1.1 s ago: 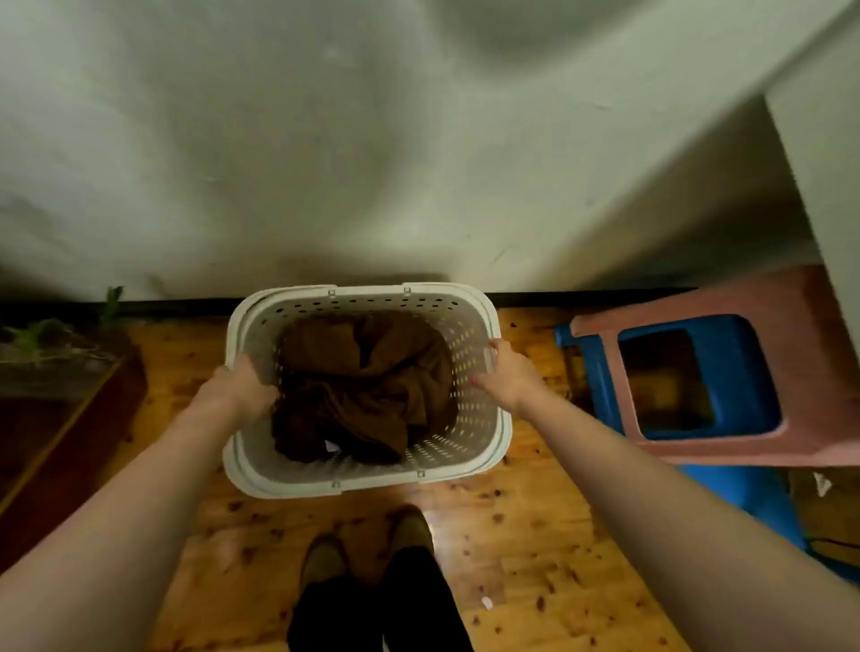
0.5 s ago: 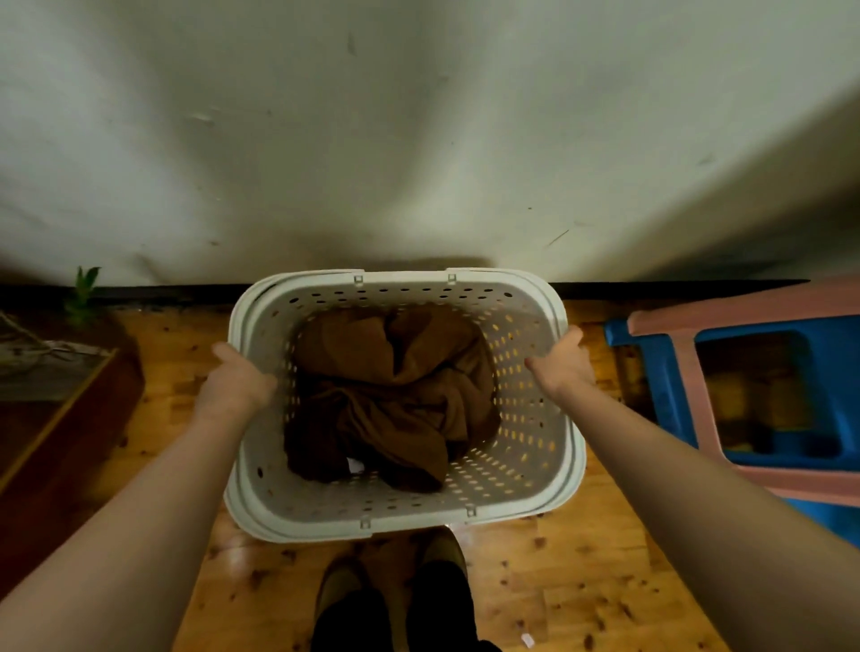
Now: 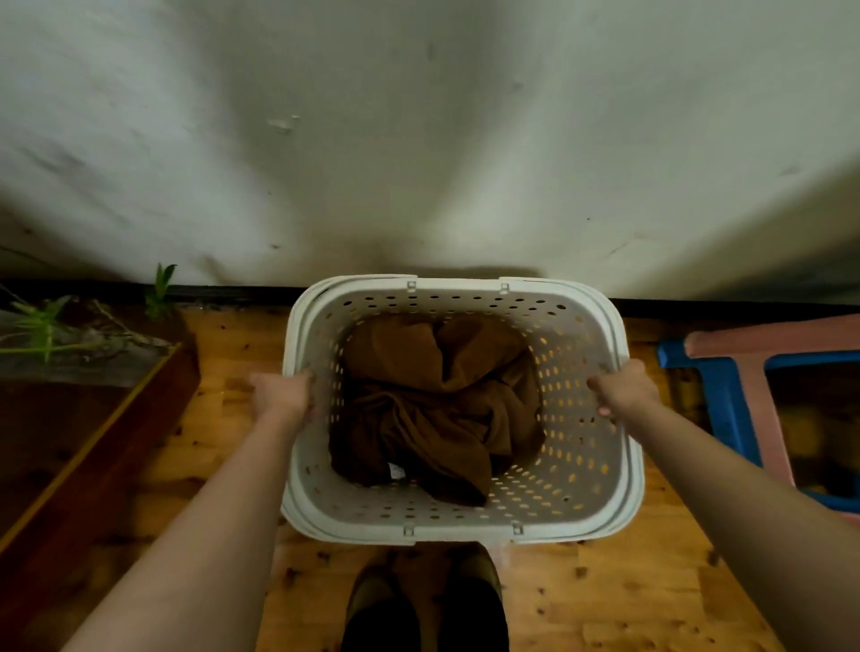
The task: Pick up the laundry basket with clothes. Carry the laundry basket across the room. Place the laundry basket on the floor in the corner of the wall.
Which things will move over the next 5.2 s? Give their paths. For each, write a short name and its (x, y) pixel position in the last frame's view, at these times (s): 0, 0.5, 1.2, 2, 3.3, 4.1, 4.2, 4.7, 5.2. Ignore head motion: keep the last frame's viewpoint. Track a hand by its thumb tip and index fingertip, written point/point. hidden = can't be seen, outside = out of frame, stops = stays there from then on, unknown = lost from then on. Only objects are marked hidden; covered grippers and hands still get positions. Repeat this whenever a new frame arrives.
white laundry basket with brown clothes: (461, 407) (469, 419) hidden hidden hidden hidden hidden outside outside
left hand: (310, 372)/(276, 378) (209, 364)/(205, 385) unknown
right hand: (591, 379)/(612, 378) (678, 321)/(691, 350) unknown

